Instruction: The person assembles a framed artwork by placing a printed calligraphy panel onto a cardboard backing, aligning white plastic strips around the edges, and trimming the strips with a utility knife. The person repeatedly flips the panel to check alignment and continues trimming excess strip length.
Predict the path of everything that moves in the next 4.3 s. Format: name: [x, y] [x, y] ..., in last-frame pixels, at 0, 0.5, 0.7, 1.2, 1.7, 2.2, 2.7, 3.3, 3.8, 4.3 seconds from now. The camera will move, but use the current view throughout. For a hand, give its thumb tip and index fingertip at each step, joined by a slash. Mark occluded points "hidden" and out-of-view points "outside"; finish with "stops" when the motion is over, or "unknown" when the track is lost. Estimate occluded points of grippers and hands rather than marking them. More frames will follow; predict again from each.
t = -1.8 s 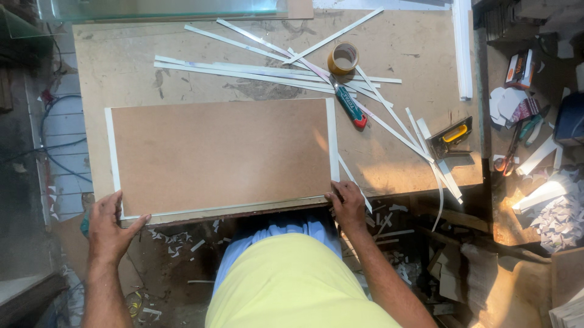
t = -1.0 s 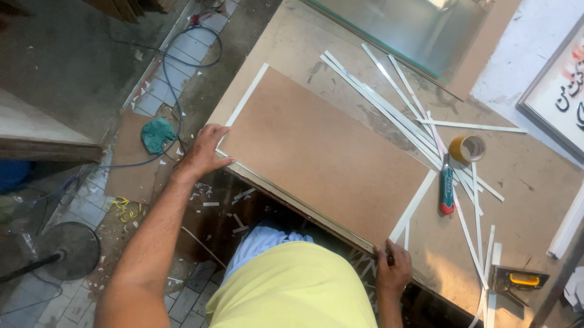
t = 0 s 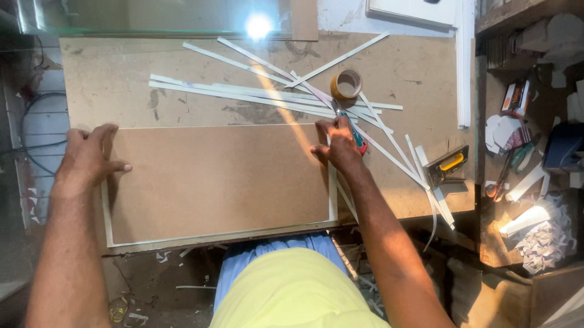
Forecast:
brown backing board with white sheets: [219, 184] [218, 188] [219, 186] [214, 177] [213, 177] [211, 175] [214, 173] [212, 178] [210, 178] [208, 181]
teal and red utility knife: [354, 133] [354, 133] [354, 133] [354, 133] [354, 133] [354, 133] [354, 133] [337, 154] [325, 140] [326, 157]
left hand: [130, 170]/[112, 127] [131, 175]/[114, 132] [130, 172]/[110, 135] [133, 245]/[114, 226] [128, 242]/[114, 228] [128, 243]/[116, 230] [163, 218]/[138, 201] [291, 185]/[303, 138] [291, 169]/[300, 136] [291, 167]/[299, 141]
right hand: [313, 151]/[319, 122] [309, 152]/[315, 129] [312, 158]/[320, 138] [322, 221]/[327, 208] [322, 218]/[327, 208] [324, 217]/[326, 209] [343, 170]/[349, 163] [333, 154]/[334, 148] [320, 142]/[324, 125] [321, 159]/[323, 144]

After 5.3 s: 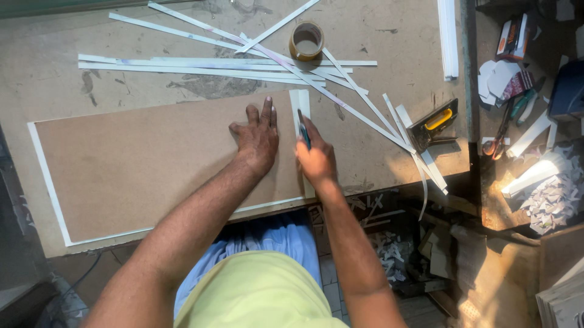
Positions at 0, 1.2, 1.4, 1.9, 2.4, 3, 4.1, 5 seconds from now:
brown backing board with white sheets: [173, 166] [170, 158] [170, 163] [173, 159] [174, 159] [175, 157] [180, 151] [104, 187]
teal and red utility knife: [304, 133] [310, 211] [335, 212] [307, 130] [297, 104] [317, 237] [371, 165] [371, 165]
wide white offcut strip: [306, 114] [306, 114] [337, 138] [355, 123] stops
wide white offcut strip: hidden hidden [336, 208] [328, 216] [328, 216] [328, 216] hidden hidden
left hand: [264, 143]/[270, 108] [264, 140]/[271, 112] [266, 139]/[273, 112] [266, 138]/[271, 108] [265, 137]/[271, 104] [269, 152]/[273, 114] [75, 204]/[50, 196] outside
right hand: [301, 137]/[305, 117] [307, 209]/[310, 189] [326, 206]/[336, 190] [304, 131]/[309, 110] [294, 107]/[292, 88] [313, 231]/[313, 211] [299, 166]/[320, 148] [134, 237]/[70, 208]

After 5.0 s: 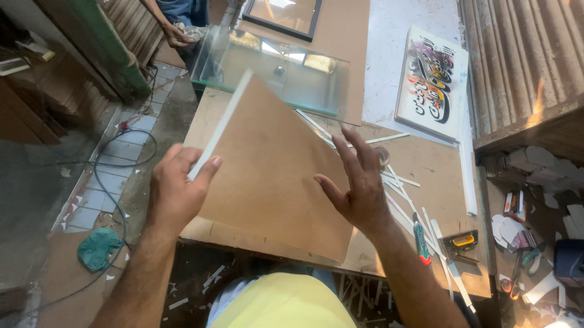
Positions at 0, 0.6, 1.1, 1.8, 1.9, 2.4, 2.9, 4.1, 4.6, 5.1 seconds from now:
brown backing board with white sheets: [274, 173] [330, 138] [289, 171] [261, 198] [263, 192] [253, 205] stops
left hand: [216, 164]/[207, 162] [199, 166]/[101, 142] [180, 185]/[171, 169] [177, 196]/[172, 191] [176, 196]/[169, 182] [174, 207]/[166, 194] [177, 242]/[158, 206] [176, 242]/[157, 208] stops
right hand: [320, 182]/[340, 144] [431, 113]/[436, 97] [403, 188]/[405, 192] [352, 225]/[353, 223] [352, 227]/[352, 222] [333, 240]/[347, 232] [321, 260]/[336, 238] stops

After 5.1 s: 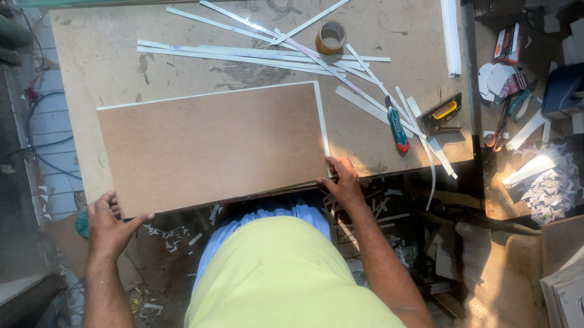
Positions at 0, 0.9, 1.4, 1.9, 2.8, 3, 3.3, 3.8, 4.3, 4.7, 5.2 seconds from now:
teal and red utility knife: [398, 129] [398, 129] [398, 129] [398, 129] [398, 129] [398, 129] [398, 129] [398, 129] [391, 118] [363, 121] [319, 100]
left hand: [152, 216]/[115, 193] [150, 214]/[125, 199] [128, 208]/[111, 202] [128, 208]/[112, 202] [128, 208]/[110, 203] [128, 207]/[112, 200] [129, 207]/[114, 199] [133, 204]/[105, 197] [275, 159]/[266, 127] [292, 130]/[294, 102] [289, 132]/[297, 104]
right hand: [317, 182]/[326, 158] [319, 180]/[329, 158] [328, 177]/[332, 169] [328, 176]/[330, 170] [329, 175]/[330, 169] [329, 174]/[330, 169] [330, 174]/[331, 168] [332, 175]/[335, 167] [386, 131]/[401, 119] [360, 128]/[360, 125] [316, 108]/[320, 93]

